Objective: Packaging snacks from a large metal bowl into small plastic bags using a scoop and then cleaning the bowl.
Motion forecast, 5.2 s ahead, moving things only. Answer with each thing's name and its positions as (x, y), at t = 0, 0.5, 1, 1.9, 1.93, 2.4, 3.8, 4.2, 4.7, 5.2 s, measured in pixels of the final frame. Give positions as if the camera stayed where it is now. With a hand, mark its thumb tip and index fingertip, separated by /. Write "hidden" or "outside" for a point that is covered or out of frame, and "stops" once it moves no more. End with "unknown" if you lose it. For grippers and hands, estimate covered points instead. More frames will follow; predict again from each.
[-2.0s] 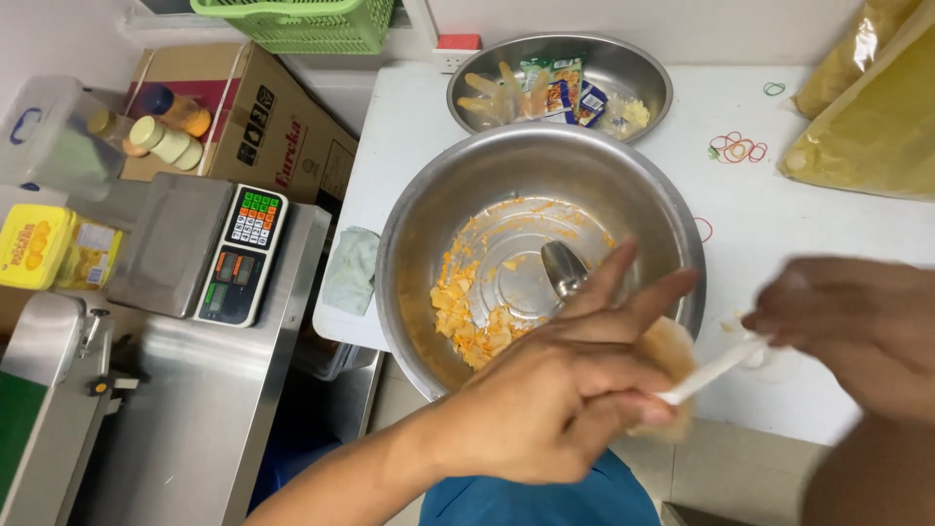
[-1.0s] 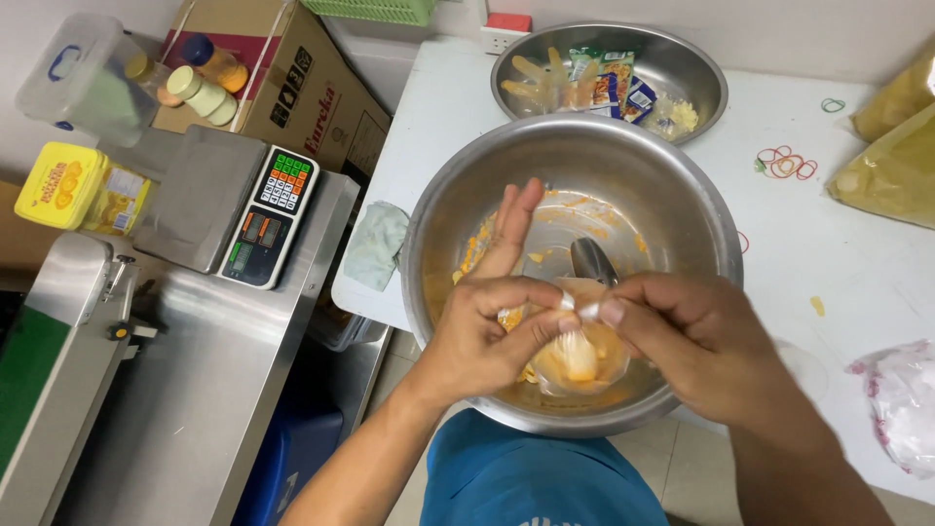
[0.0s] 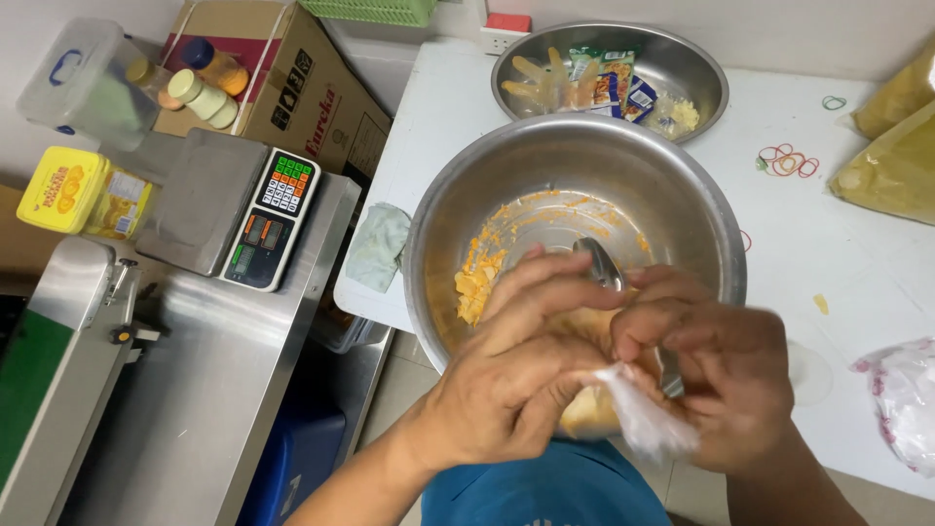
knotted plastic bag of chips: (596, 387) (595, 375) (594, 387) (816, 279) (826, 274) (847, 285) stops
small clear open plastic bag: hidden hidden hidden hidden hidden hidden outside outside outside (808, 349)
pack of plastic bags with pink print: (903, 400) (903, 400) (903, 400) (903, 400) (903, 400) (903, 400) (903, 400) outside (870, 379) (870, 379)
left hand: (589, 377)/(606, 374) (568, 352)/(575, 349) (589, 344)/(599, 332) (593, 325)/(602, 309) (592, 329)/(601, 315) (565, 367)/(564, 346) (602, 372)/(598, 351) (637, 370)/(634, 348) (885, 428)/(879, 385) (763, 376)/(757, 368)
right hand: (622, 374)/(658, 340) (611, 359)/(626, 324) (636, 339)/(640, 317) (907, 269)/outside (900, 268)/(926, 238) outside outside outside outside (743, 418)/(755, 397)

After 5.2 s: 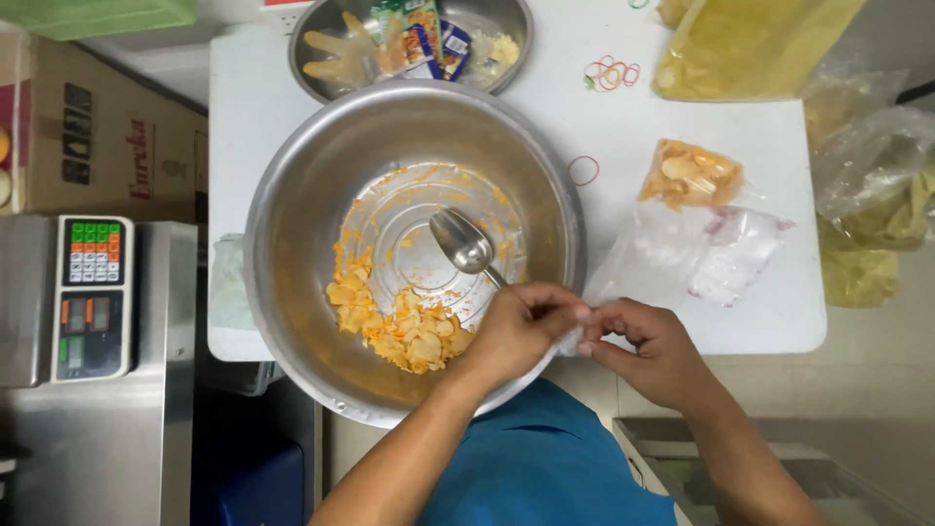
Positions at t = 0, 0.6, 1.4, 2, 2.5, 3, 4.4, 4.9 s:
small clear open plastic bag: (621, 270) (521, 296) (417, 309) (386, 310) (353, 314) (262, 333) (229, 374) (240, 359)
metal scoop: (463, 243) (463, 243) (463, 243) (463, 243) (463, 243) (481, 233) (460, 267) (448, 350)
left hand: (586, 310)/(585, 301) (501, 301)/(495, 291) (394, 340)/(378, 316) (362, 337)/(350, 320) (333, 333)/(321, 323) (242, 340)/(245, 343) (215, 388)/(214, 389) (227, 369)/(225, 369)
right hand: (584, 353)/(588, 330) (527, 334)/(527, 293) (444, 296)/(444, 286) (417, 306)/(415, 292) (380, 311)/(382, 294) (493, 260)/(504, 264) (486, 277)/(485, 265) (477, 345)/(478, 346)

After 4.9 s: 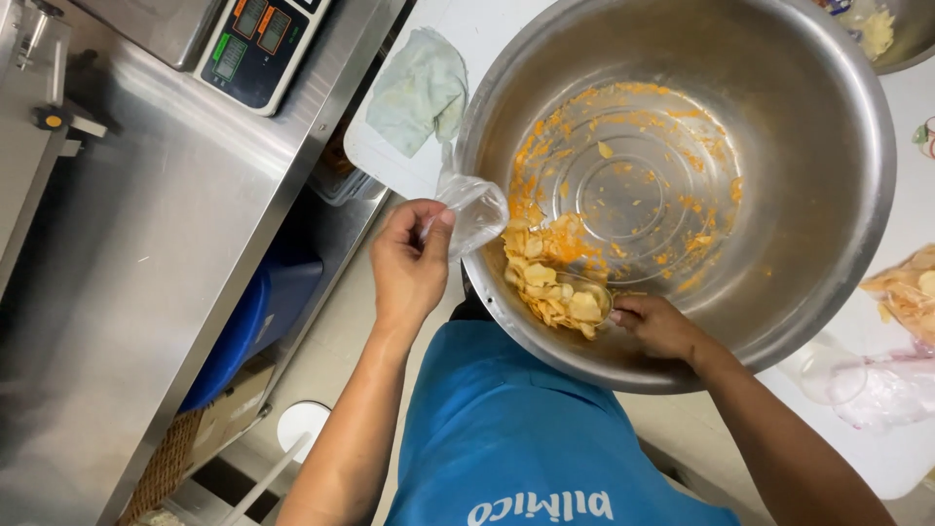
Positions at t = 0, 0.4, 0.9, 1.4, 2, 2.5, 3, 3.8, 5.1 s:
small clear open plastic bag: (470, 212) (513, 198) (556, 210) (577, 220) (530, 203) (495, 193) (507, 191) (571, 225) (525, 202)
metal scoop: (570, 297) (597, 292) (605, 263) (604, 256) (638, 234) (554, 250) (552, 277) (596, 263) (626, 265)
left hand: (452, 214)/(448, 211) (497, 200)/(495, 198) (595, 252)/(601, 245) (561, 228)/(561, 224) (527, 188)/(532, 183) (480, 172)/(483, 168) (500, 177)/(501, 176) (590, 229)/(586, 245) (503, 170)/(507, 167)
right hand: (613, 314)/(609, 314) (637, 315)/(629, 320) (636, 294)/(628, 315) (639, 312)/(647, 308) (673, 272)/(673, 269) (587, 278)/(587, 264) (586, 304)/(583, 298) (616, 293)/(614, 311) (664, 302)/(659, 286)

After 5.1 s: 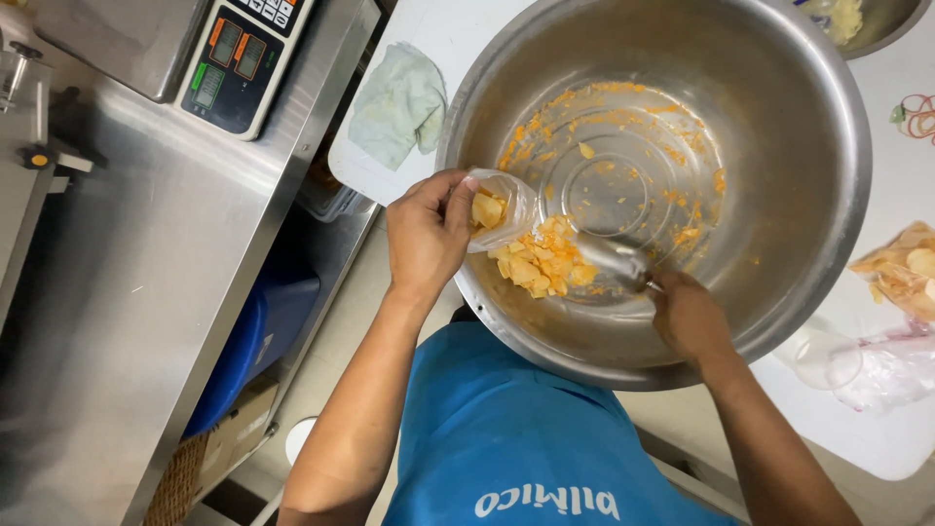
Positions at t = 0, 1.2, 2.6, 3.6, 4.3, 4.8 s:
small clear open plastic bag: (497, 209) (494, 209) (534, 209) (485, 205) stops
metal scoop: (611, 262) (572, 236) (574, 247) (591, 280) (546, 276) (569, 233)
left hand: (472, 179)/(477, 176) (470, 177)/(474, 174) (542, 208)/(547, 197) (460, 172)/(464, 164) stops
right hand: (650, 296)/(645, 280) (604, 263)/(605, 252) (621, 284)/(625, 273) (635, 303)/(630, 289) (581, 293)/(578, 285) (595, 264)/(598, 251)

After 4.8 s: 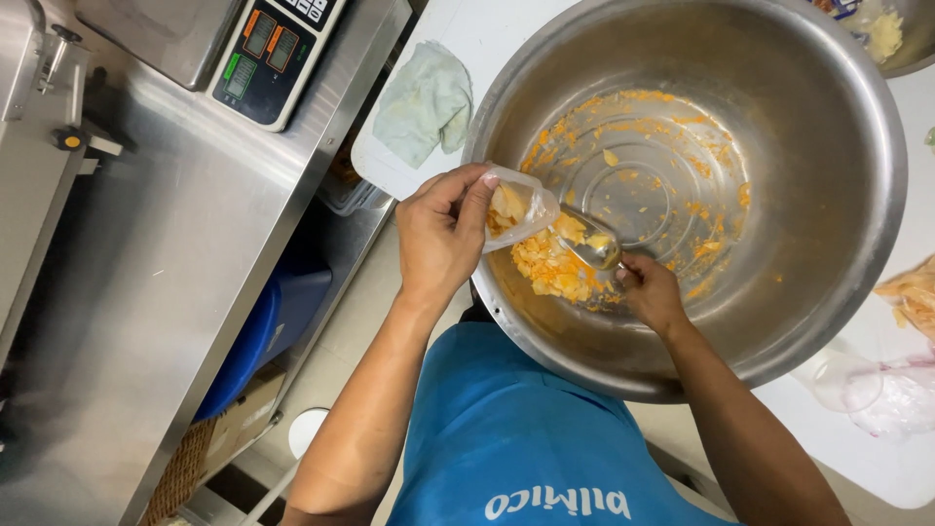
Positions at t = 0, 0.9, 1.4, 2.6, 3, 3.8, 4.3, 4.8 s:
small clear open plastic bag: (514, 207) (523, 210) (574, 215) (522, 208) (522, 212) (491, 205) (493, 200) (507, 200)
metal scoop: (589, 240) (591, 272) (616, 256) (607, 278) (575, 309) (546, 264) (559, 263) (567, 278)
left hand: (491, 176)/(496, 167) (503, 176)/(508, 170) (569, 206)/(575, 195) (496, 174)/(502, 167) (494, 175)/(500, 169) (454, 170)/(459, 161) (459, 165)/(464, 155) (476, 163)/(482, 156)
right hand: (614, 272)/(618, 260) (626, 302)/(619, 292) (677, 305)/(669, 297) (648, 301)/(643, 286) (616, 325)/(604, 322) (578, 294)/(575, 285) (594, 290)/(593, 278) (609, 294)/(606, 279)

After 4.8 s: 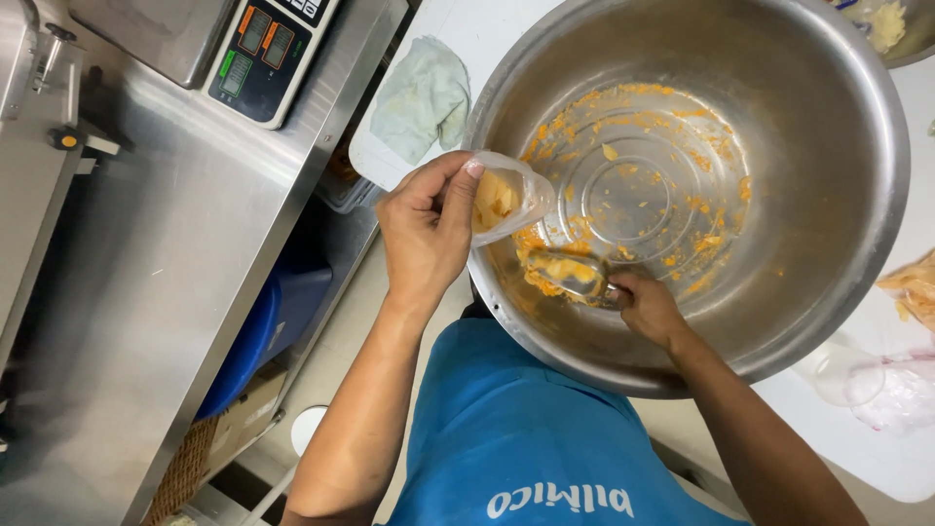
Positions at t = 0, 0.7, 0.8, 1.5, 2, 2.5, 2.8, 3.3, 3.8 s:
small clear open plastic bag: (507, 196) (512, 198) (514, 202) (509, 211) (505, 211) (506, 209) (509, 212) (520, 220) (555, 222)
metal scoop: (568, 275) (569, 280) (564, 290) (571, 250) (563, 255) (549, 270) (553, 271) (602, 296) (621, 230)
left hand: (475, 159)/(481, 152) (482, 161)/(487, 153) (487, 164)/(492, 154) (482, 172)/(487, 164) (477, 174)/(482, 164) (478, 172)/(483, 162) (482, 173)/(487, 163) (502, 193)/(506, 181) (543, 200)/(550, 190)
right hand: (611, 291)/(607, 276) (610, 303)/(603, 295) (606, 309)/(597, 304) (601, 279)/(601, 263) (596, 281)/(597, 267) (584, 298)/(582, 287) (586, 296)/(586, 286) (661, 329)/(653, 334) (691, 305)/(670, 257)

